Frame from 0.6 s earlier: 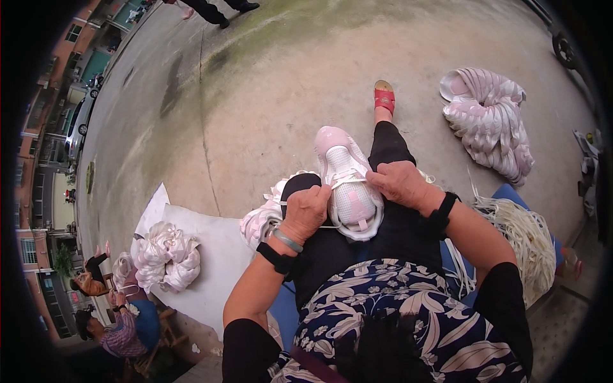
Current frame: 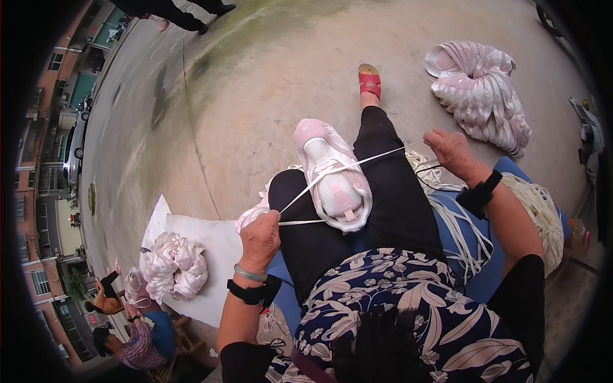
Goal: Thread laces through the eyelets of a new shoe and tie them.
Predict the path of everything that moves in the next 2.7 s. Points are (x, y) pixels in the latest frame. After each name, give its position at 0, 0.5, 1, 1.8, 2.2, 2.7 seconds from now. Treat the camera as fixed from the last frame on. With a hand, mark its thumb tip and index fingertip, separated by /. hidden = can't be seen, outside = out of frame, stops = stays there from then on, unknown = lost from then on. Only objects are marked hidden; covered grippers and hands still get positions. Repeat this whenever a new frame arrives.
white shoelace: (331, 169) (330, 170) (327, 173) (264, 219) (293, 275) (312, 247)
left hand: (277, 218)/(277, 219) (207, 265)/(207, 266) (196, 279)/(197, 282) (124, 316)/(129, 304) (196, 342)/(189, 326) (229, 309)/(222, 305)
right hand: (434, 145)/(431, 143) (515, 127)/(513, 121) (522, 131)/(522, 127) (376, 150)/(369, 144) (354, 209)/(368, 206) (354, 156)/(352, 155)

